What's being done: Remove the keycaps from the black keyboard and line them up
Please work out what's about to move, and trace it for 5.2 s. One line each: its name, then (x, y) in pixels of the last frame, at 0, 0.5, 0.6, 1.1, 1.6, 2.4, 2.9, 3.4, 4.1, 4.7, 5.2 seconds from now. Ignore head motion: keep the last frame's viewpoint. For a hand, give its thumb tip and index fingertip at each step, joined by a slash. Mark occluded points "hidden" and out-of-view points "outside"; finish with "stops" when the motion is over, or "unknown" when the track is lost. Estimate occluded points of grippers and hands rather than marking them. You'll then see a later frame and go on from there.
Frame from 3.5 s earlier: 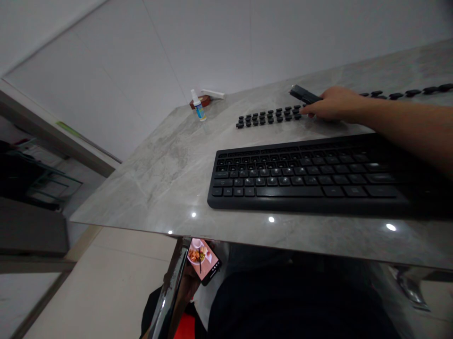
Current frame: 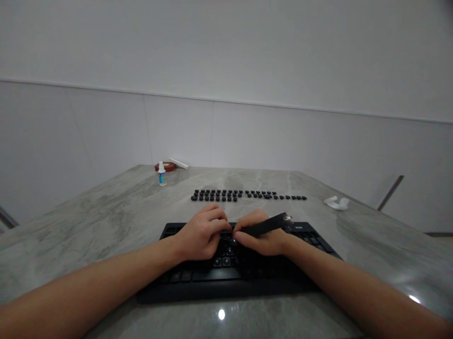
black keycap prying tool: (265, 226) (261, 223) (260, 224) (259, 224) (255, 220) (259, 222) (261, 224) (259, 220) (277, 209) (241, 203) (248, 186)
black keycap: hidden hidden hidden hidden hidden hidden hidden hidden hidden (231, 217) (247, 197)
left hand: (219, 231)/(232, 236) (230, 243)/(228, 247) (230, 243)/(229, 248) (233, 240)/(229, 243) (229, 237)/(229, 241) (231, 238)/(232, 241) (232, 244)/(235, 247) (234, 244)/(235, 251) (234, 242)/(244, 230) (230, 221)/(228, 215) (223, 217)/(224, 205)
right hand: (235, 237)/(236, 243) (232, 239)/(239, 250) (231, 239)/(240, 251) (233, 240)/(241, 248) (231, 238)/(240, 245) (233, 239)/(233, 239) (235, 240)/(244, 249) (238, 239)/(246, 252) (248, 216)/(243, 220) (231, 216)/(236, 224) (248, 198)/(252, 201)

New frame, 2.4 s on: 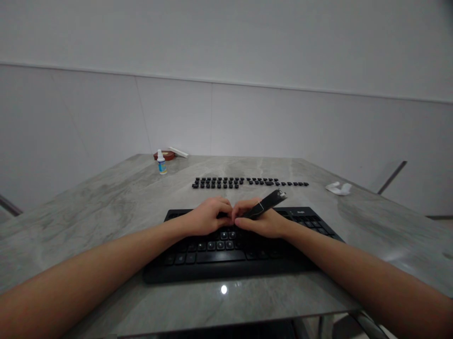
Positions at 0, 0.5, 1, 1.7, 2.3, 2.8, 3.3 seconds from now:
black keycap prying tool: (262, 207) (264, 208) (262, 205) (280, 193) (243, 189) (249, 173) (241, 176)
black keycap: hidden hidden hidden hidden (233, 203) (249, 184) (243, 188)
left hand: (233, 223)/(234, 225) (235, 228)/(238, 231) (236, 228)/(238, 235) (236, 226)/(246, 215) (232, 207)/(230, 201) (225, 203)/(226, 192) (217, 205)/(224, 192)
right hand: (236, 224)/(236, 223) (237, 224)/(246, 233) (241, 223)/(249, 235) (250, 201)/(245, 205) (233, 202)/(238, 210) (249, 185)/(254, 187) (245, 187)/(247, 187)

